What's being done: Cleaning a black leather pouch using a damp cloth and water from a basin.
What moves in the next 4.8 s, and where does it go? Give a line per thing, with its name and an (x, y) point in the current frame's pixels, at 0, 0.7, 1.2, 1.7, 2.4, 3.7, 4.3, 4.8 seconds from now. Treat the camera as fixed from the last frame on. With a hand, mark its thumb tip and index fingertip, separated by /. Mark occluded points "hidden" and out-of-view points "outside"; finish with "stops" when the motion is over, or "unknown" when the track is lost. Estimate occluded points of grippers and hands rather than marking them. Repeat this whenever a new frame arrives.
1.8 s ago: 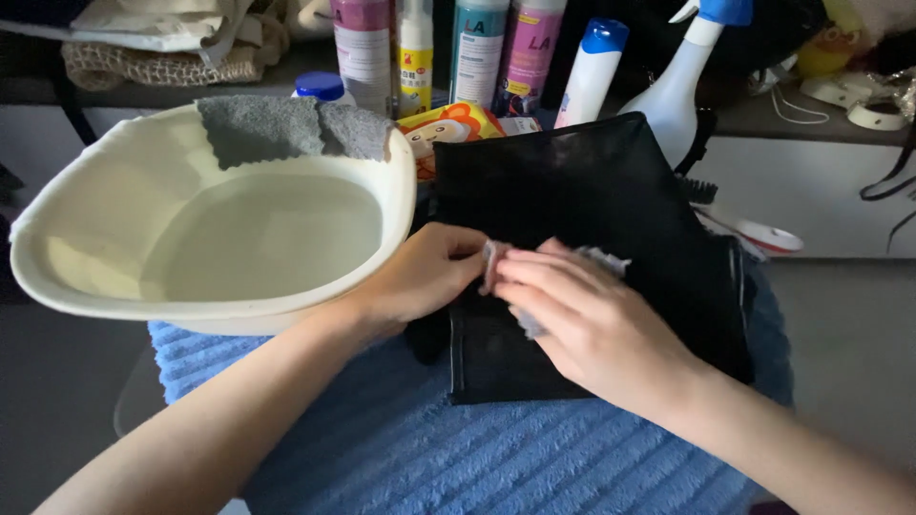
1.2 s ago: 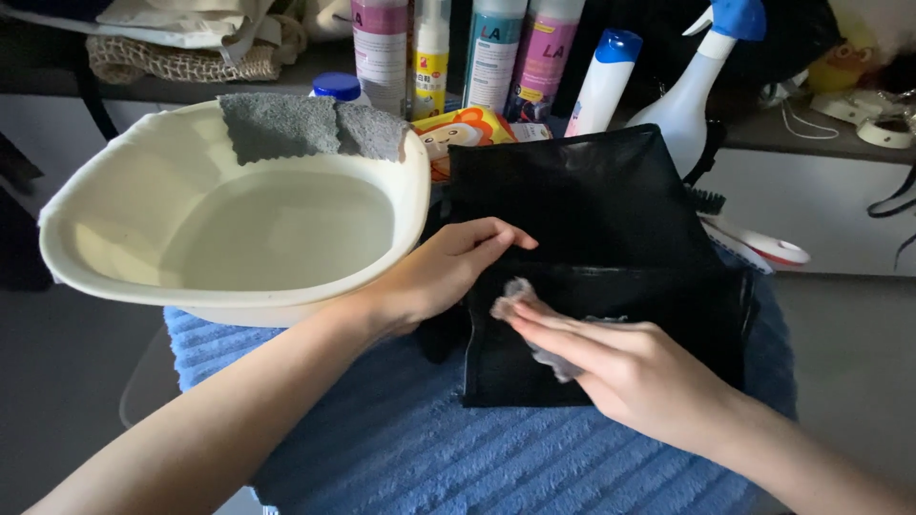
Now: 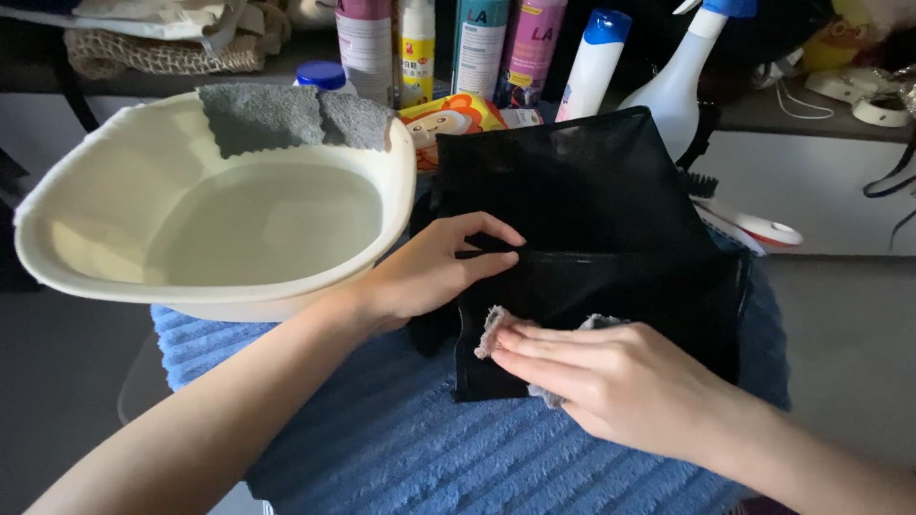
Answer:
small grey and pink cloth: (527, 351) (619, 357) (503, 328) (617, 333) (532, 311) (653, 293) (650, 284) (643, 298)
left hand: (514, 256)/(524, 247) (512, 260)/(525, 260) (514, 264)/(522, 259) (509, 266)/(525, 259) (526, 261)/(520, 277) (519, 294)/(528, 281) stops
right hand: (558, 372)/(494, 350) (648, 377)/(596, 382) (542, 354)/(479, 328) (674, 371)/(586, 324) (551, 330)/(505, 297) (678, 331)/(639, 283) (657, 331)/(641, 258) (648, 339)/(628, 270)

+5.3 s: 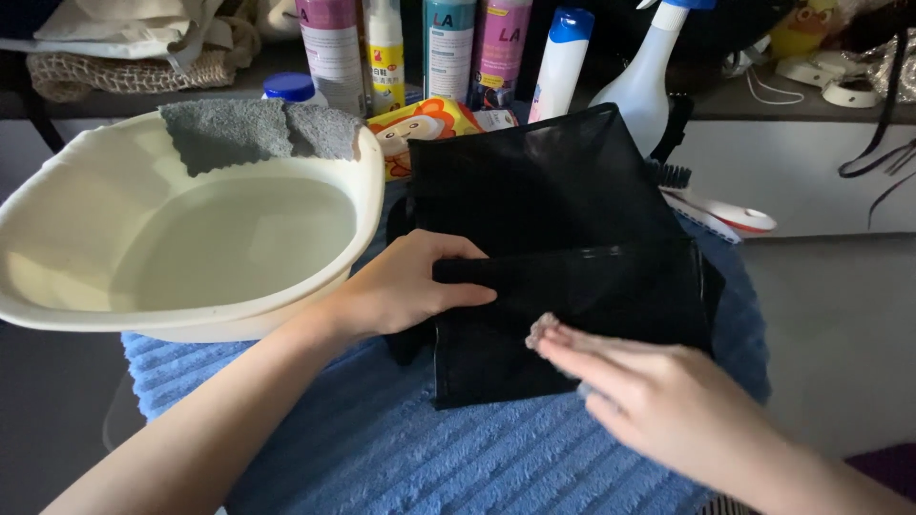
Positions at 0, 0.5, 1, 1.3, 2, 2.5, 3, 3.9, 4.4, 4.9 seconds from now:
small grey and pink cloth: (561, 348) (539, 349) (523, 281) (516, 328) (480, 348) (603, 341) (689, 310) (659, 276) (654, 282) (692, 343)
left hand: (493, 292)/(497, 278) (493, 289)/(498, 276) (488, 250)/(490, 279) (493, 264)/(490, 291) (488, 266)/(491, 274) stops
right hand: (597, 393)/(540, 339) (575, 395)/(518, 347) (543, 302)/(506, 264) (526, 350)/(483, 321) (526, 371)/(458, 356) (659, 372)/(592, 347) (721, 316)/(687, 297) (670, 301)/(662, 277) (672, 317)/(666, 293) (713, 364)/(718, 367)

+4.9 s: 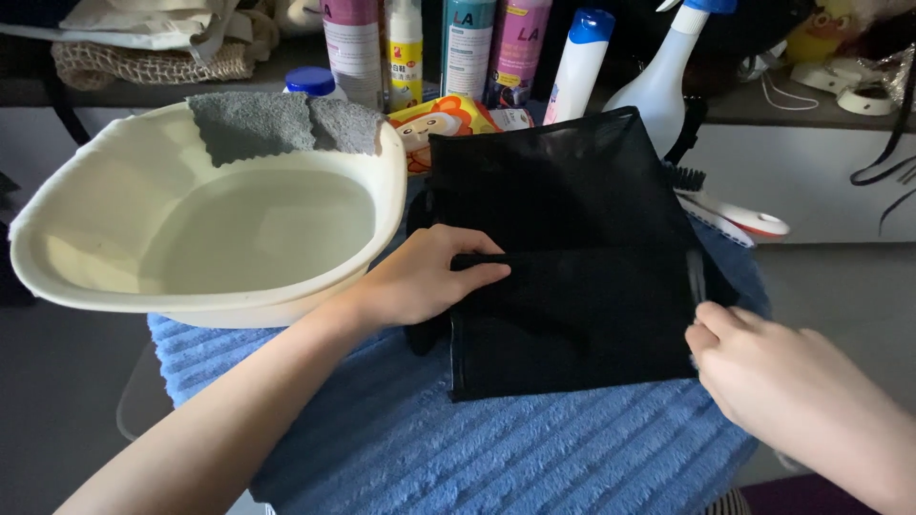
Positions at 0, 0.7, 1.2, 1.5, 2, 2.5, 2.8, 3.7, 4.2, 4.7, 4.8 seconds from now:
black leather pouch: (572, 253) (572, 252) (570, 254) (571, 256) (579, 254) (579, 254) (595, 254) (675, 233) (635, 254) stops
small grey and pink cloth: (701, 343) (623, 346) (598, 281) (533, 301) (507, 347) (547, 302) (637, 303) hidden hidden (845, 289) (835, 283)
left hand: (505, 267)/(511, 267) (504, 265)/(511, 270) (507, 266)/(513, 271) (506, 269)/(510, 270) (513, 262)/(513, 262) (518, 249)/(526, 232) (478, 198)/(528, 220) (514, 240)/(520, 215) (512, 295)/(530, 256) (498, 270)/(518, 246) (477, 252)/(509, 234)
right hand: (722, 365)/(726, 367) (636, 325)/(623, 318) (596, 316)/(597, 281) (537, 333)/(521, 295) (544, 362)/(513, 354) (498, 305)/(520, 229) (572, 272)/(613, 281) (843, 230)/(849, 220) (792, 248)/(757, 289) (813, 249)/(806, 237) (809, 259)/(811, 236)

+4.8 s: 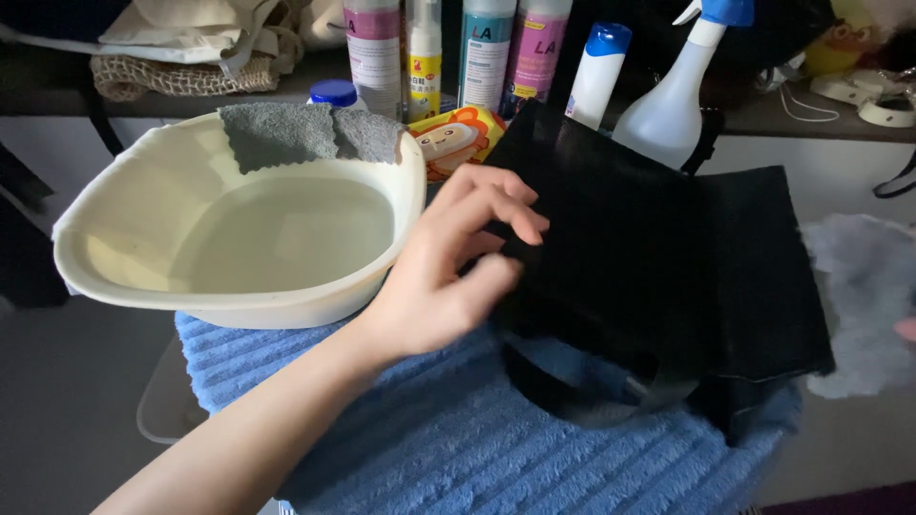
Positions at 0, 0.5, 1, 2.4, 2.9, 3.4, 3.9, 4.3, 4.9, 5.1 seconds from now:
black leather pouch: (655, 260) (650, 275) (620, 265) (622, 246) (633, 251) (627, 253) stops
small grey and pink cloth: (863, 298) (593, 222) (544, 305) (556, 257) (546, 227) (549, 243) (553, 244) (566, 238) (616, 200) (624, 199)
left hand: (498, 261)/(531, 243) (522, 249)/(539, 236) (520, 230)/(522, 227) (520, 237)/(523, 211) (539, 249)/(525, 213) (521, 241)/(524, 240) (529, 246)/(527, 260) (530, 245)/(527, 263) (536, 243)/(527, 266) (535, 249)/(515, 273)
right hand: (835, 273)/(836, 250) (615, 210)/(602, 193) (553, 274)/(509, 239) (517, 251)/(510, 236) (542, 235)/(529, 213) (559, 261)/(530, 235) (552, 253)/(527, 234) (556, 235)/(545, 215) (610, 179)/(615, 170) (625, 179)/(631, 172)

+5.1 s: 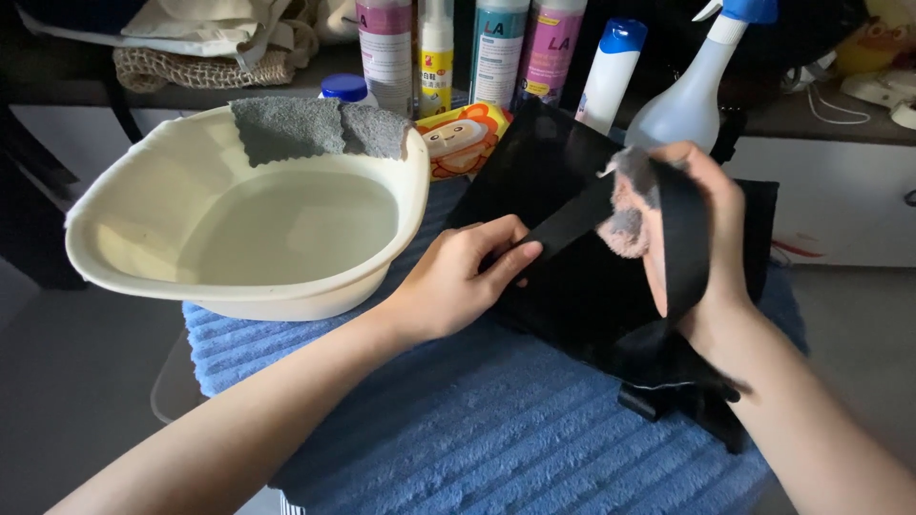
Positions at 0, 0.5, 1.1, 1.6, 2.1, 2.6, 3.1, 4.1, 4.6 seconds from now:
small grey and pink cloth: (628, 200) (573, 255) (594, 280) (575, 312) (576, 317) (603, 335) (616, 250) (585, 314) (605, 336)
left hand: (535, 249)/(514, 272) (539, 262)/(537, 264) (531, 246)/(514, 260) (520, 243)/(512, 237) (549, 260)/(550, 265) (525, 251)/(539, 257) (505, 263)/(529, 260) (492, 252)/(495, 252) (500, 240)/(480, 251)
right hand: (630, 180)/(637, 173) (544, 250)/(543, 244) (592, 263)/(587, 256) (589, 293)/(560, 301) (568, 294)/(551, 292) (573, 330)/(583, 345) (613, 250)/(600, 231) (561, 308)/(539, 259) (601, 354)/(589, 334)

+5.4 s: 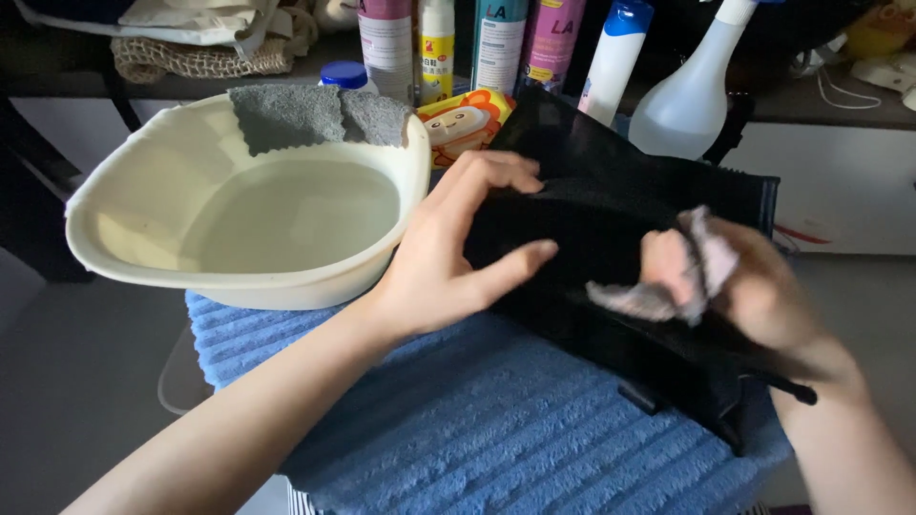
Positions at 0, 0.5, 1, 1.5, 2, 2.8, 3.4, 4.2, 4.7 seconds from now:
black leather pouch: (633, 265) (653, 268) (640, 272) (617, 262) (598, 264) (614, 262) (600, 268) (607, 264) (611, 266)
small grey and pink cloth: (676, 275) (729, 234) (837, 330) (803, 260) (720, 239) (581, 304) (563, 341) (605, 329) (613, 331)
left hand: (545, 244)/(533, 195) (542, 244)/(524, 209) (543, 248)/(520, 228) (562, 260)/(529, 236) (524, 272)/(541, 273) (516, 351)/(546, 285) (517, 356)/(547, 285) stops
right hand: (690, 251)/(693, 303) (768, 202)/(746, 245) (780, 342)/(793, 265) (759, 260)/(757, 236) (686, 262)/(691, 258) (594, 330)/(587, 311) (554, 380)/(545, 380) (594, 373)/(602, 381) (595, 374)/(600, 380)

